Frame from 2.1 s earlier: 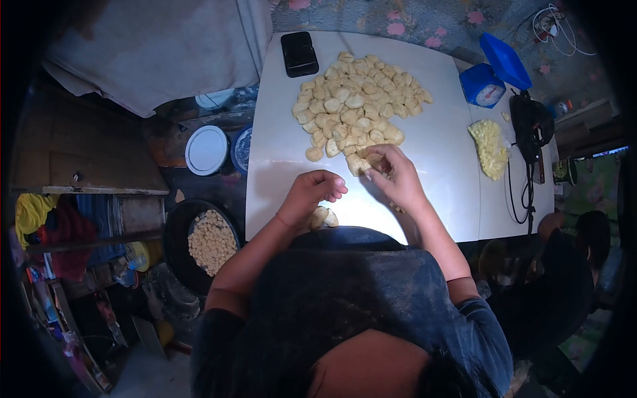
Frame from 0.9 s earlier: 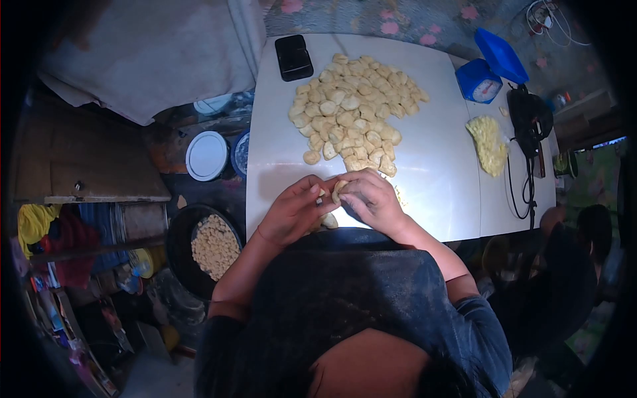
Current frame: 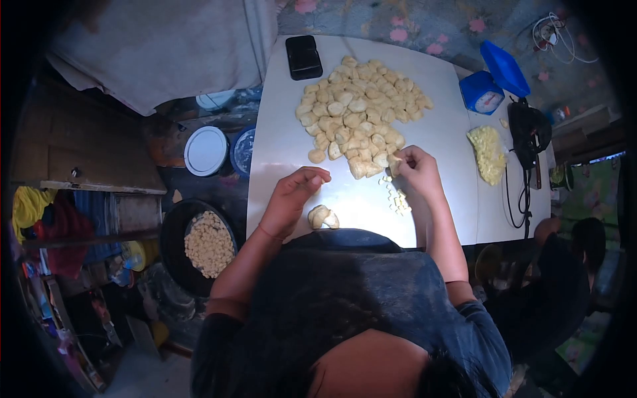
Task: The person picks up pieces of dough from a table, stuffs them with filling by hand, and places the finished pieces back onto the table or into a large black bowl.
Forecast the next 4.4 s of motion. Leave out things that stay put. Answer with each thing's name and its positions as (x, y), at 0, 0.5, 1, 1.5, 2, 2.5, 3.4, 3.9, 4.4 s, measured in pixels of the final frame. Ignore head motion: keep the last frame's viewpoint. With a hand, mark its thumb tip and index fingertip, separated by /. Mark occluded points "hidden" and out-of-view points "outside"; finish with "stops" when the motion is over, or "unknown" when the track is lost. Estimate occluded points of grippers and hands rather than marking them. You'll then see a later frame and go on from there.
pale dough piece: (394, 163) (349, 185) (334, 172) (316, 186) (314, 186) (313, 187) hidden hidden (290, 185)
pale dough piece: hidden hidden hidden (358, 169) (353, 167) (351, 168) (343, 215) stops
left hand: (319, 179)/(327, 179) (347, 181)/(340, 171) (334, 174)/(336, 163) (300, 198)/(309, 184) (306, 194)/(308, 183) (307, 193)/(308, 184) (324, 198)/(325, 186) (327, 202)/(328, 191) (335, 203)/(336, 190)
right hand: (396, 162)/(399, 156) (353, 203)/(349, 174) (351, 181)/(346, 168) (363, 203)/(366, 202) (360, 167)/(361, 160) (356, 173)/(357, 167) (394, 189)/(396, 182) (385, 181)/(384, 176) (354, 193)/(352, 184)

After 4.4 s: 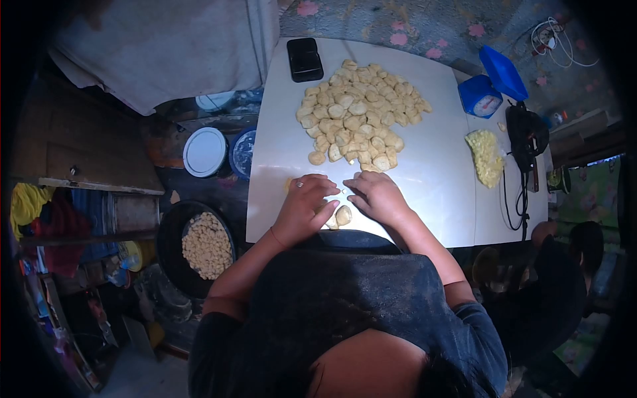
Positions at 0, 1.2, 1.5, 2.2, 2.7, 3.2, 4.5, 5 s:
pale dough piece: hidden hidden hidden (365, 167) (368, 186) (344, 199) (359, 211) (359, 211)
pale dough piece: hidden hidden hidden hidden hidden (382, 163) (391, 168) (340, 189)
left hand: (336, 204)/(337, 191) (340, 201)/(346, 196) (342, 194)/(343, 192) (335, 196)/(336, 197) (341, 206)/(345, 206) (333, 196)/(338, 201) (335, 197)/(340, 183) (334, 196)/(337, 183)
right hand: (353, 194)/(352, 186) (374, 168)/(377, 161) (354, 190)/(355, 181) (371, 173)/(373, 164) (372, 181)/(364, 170) (348, 205)/(349, 189) (400, 153)/(402, 142) (343, 193)/(343, 181)

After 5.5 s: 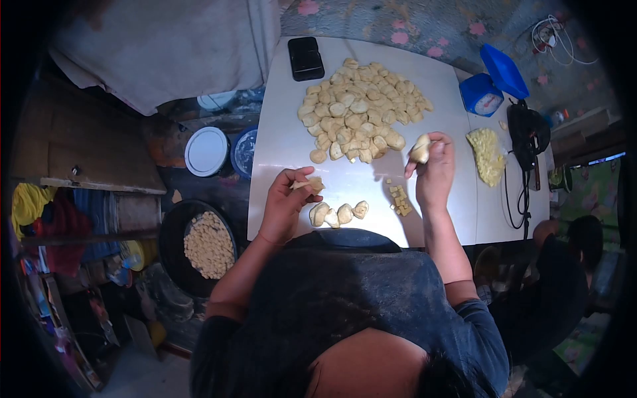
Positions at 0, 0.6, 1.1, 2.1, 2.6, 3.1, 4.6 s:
pale dough piece: (312, 185) (321, 181) (334, 187) (335, 189) (329, 183) (333, 186) (345, 187)
left hand: (309, 185)/(305, 176) (309, 178)/(317, 170) (330, 185)/(337, 184) (322, 185)/(328, 184) (321, 189)/(325, 187) (329, 183)/(335, 182) (326, 222)/(323, 180)
right hand: (428, 141)/(427, 137) (353, 163)/(361, 157) (337, 189)/(339, 179) (342, 187)/(343, 179) (333, 190)/(333, 176) (338, 186)/(340, 177) (351, 211)/(351, 179)

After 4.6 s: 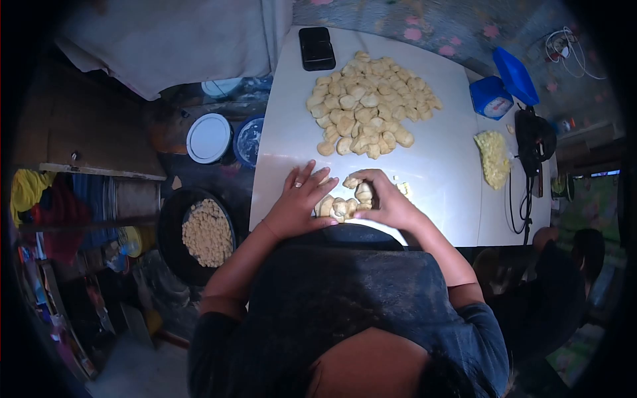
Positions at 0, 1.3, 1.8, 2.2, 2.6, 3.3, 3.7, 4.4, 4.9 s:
stuffed dough ball: (324, 207) (154, 239) hidden hidden hidden hidden hidden hidden hidden
stuffed dough ball: (339, 208) (160, 244) hidden hidden hidden hidden hidden hidden hidden
pale dough piece: (352, 207) (154, 232) hidden hidden hidden hidden hidden hidden hidden
pale dough piece: (364, 196) (162, 231) hidden hidden hidden hidden hidden hidden hidden
pale dough piece: hidden hidden hidden (378, 152) (379, 150) (378, 158) (361, 175) (335, 178) (329, 174)
left hand: (332, 217)/(331, 174) (138, 272)/(145, 247) (284, 171)/(290, 164) (351, 180)/(357, 185) (348, 176)/(351, 179) (350, 177)/(354, 177) (350, 187)/(353, 185) (329, 182)/(332, 180) (331, 179)/(337, 157)
right hand: (358, 206)/(359, 174) (280, 236)/(264, 213) (386, 176)/(389, 173) (357, 189)/(359, 178) (380, 152)/(385, 140) (386, 161)/(383, 147) (359, 183)/(360, 172) (426, 148)/(410, 140) (341, 196)/(335, 172)

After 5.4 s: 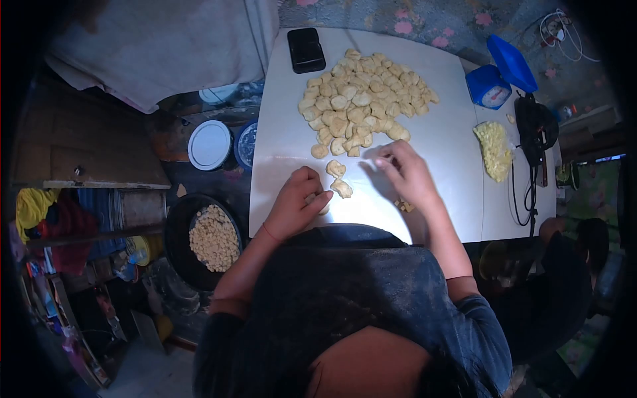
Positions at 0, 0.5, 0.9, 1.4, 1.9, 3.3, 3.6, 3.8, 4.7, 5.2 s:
pale dough piece: (335, 168) (337, 168) (334, 170) (330, 173) (321, 179) hidden hidden hidden hidden (323, 178)
pale dough piece: (341, 188) (341, 188) (341, 188) (341, 188) (341, 188) (336, 187) (339, 186) (334, 189) (332, 199) (332, 199)
pale dough piece: hidden hidden hidden hidden hidden hidden hidden (364, 134) (367, 145) (383, 139)
pale dough piece: hidden hidden hidden hidden hidden hidden hidden (352, 148) (354, 154) (339, 141)
left hand: (329, 193)/(324, 190) (330, 185)/(329, 169) (334, 175)/(330, 164) (325, 167)/(328, 160) (313, 177)/(315, 159) (335, 182)/(340, 170) (333, 187)/(340, 174) (333, 194)/(345, 186) (353, 161)/(354, 143) (340, 140)/(335, 126)
right hand: (378, 159)/(381, 154) (396, 177)/(398, 172) (397, 176)/(392, 168) (388, 173)/(384, 166) (378, 175)/(377, 169) (352, 189)/(355, 174) (357, 167)/(357, 152) (367, 123)/(370, 117) (369, 152)/(378, 145) (393, 139)/(388, 122)

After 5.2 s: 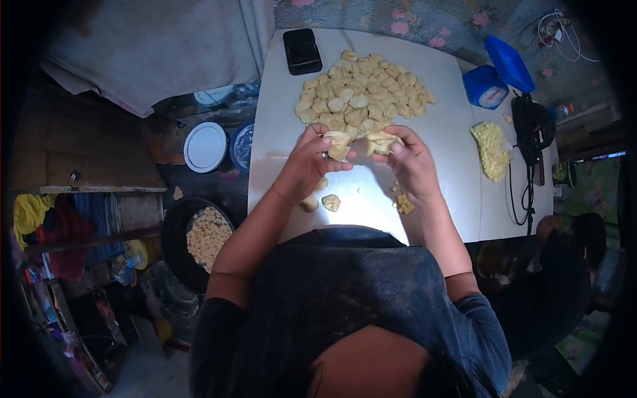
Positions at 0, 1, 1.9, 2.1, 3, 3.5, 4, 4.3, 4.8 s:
pale dough piece: (381, 143) (343, 219) stops
pale dough piece: (337, 145) (317, 171) (325, 194) (319, 198) (323, 190) (306, 182) (326, 185) (336, 193) (325, 195)
left hand: (339, 144)/(332, 130) (314, 177)/(311, 157) (331, 204)/(318, 156) (327, 212)/(322, 153) (324, 191)/(326, 167) (307, 187)/(315, 162) (329, 192)/(332, 167) (335, 201)/(340, 171) (335, 202)/(336, 172)
right hand: (392, 142)/(386, 125) (360, 186)/(358, 174) (349, 184)/(351, 163) (337, 211)/(336, 198) (326, 205)/(325, 183) (383, 179)/(378, 176) (385, 190)/(385, 182) (352, 194)/(350, 186) (340, 196)/(336, 177)

